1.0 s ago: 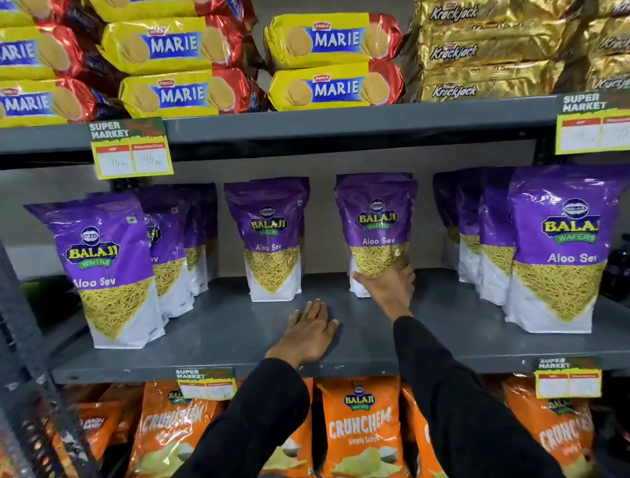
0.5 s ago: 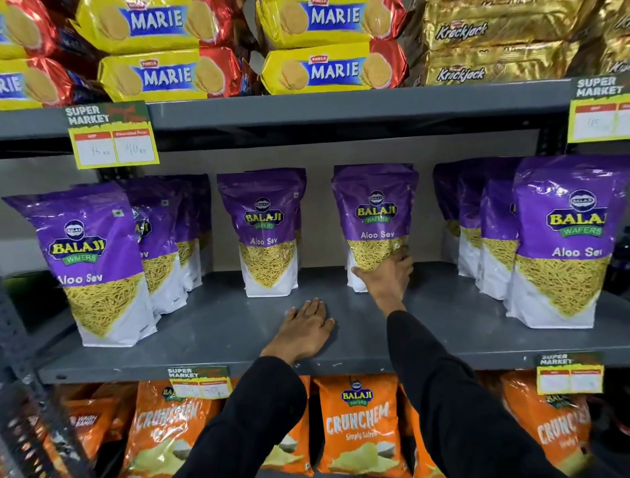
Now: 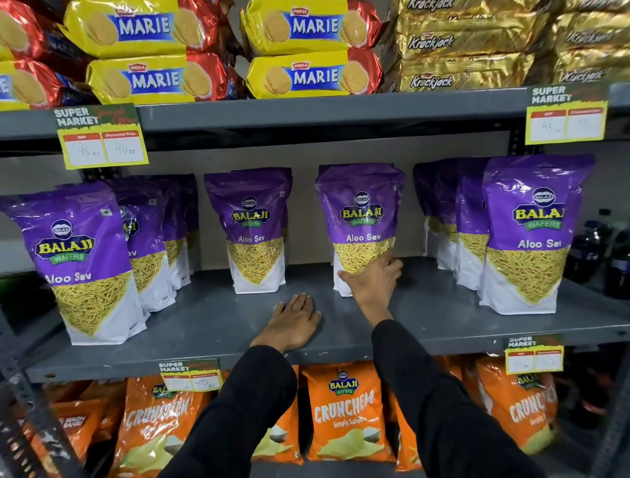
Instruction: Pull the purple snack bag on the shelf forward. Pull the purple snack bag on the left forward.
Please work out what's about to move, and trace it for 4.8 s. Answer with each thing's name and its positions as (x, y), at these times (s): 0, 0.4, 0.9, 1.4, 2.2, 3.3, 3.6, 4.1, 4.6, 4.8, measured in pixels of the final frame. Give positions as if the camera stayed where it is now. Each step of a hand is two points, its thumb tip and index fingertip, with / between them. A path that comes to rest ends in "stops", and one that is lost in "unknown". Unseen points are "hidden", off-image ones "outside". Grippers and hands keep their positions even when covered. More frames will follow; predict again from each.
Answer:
purple Balaji Aloo Sev bag: (361, 229) (365, 237) (373, 242) (378, 244) (374, 243) stops
purple Balaji Aloo Sev bag: (251, 233) (251, 233) (251, 233) (251, 233) (251, 233) (246, 230) (249, 231) (248, 233) (241, 244) (238, 250)
left hand: (317, 311)/(309, 294) (318, 312)/(310, 296) (318, 312)/(309, 296) (318, 311)/(310, 296) (318, 312)/(310, 301) (191, 321)/(190, 316) (196, 321)/(197, 305) stops
right hand: (338, 275)/(392, 255) (341, 284)/(404, 261) (346, 295)/(412, 268) (351, 296)/(416, 269) (346, 296)/(414, 270) (219, 268)/(276, 254) (221, 267)/(283, 252) (221, 272)/(279, 256) (211, 289)/(275, 267) (208, 297)/(274, 273)

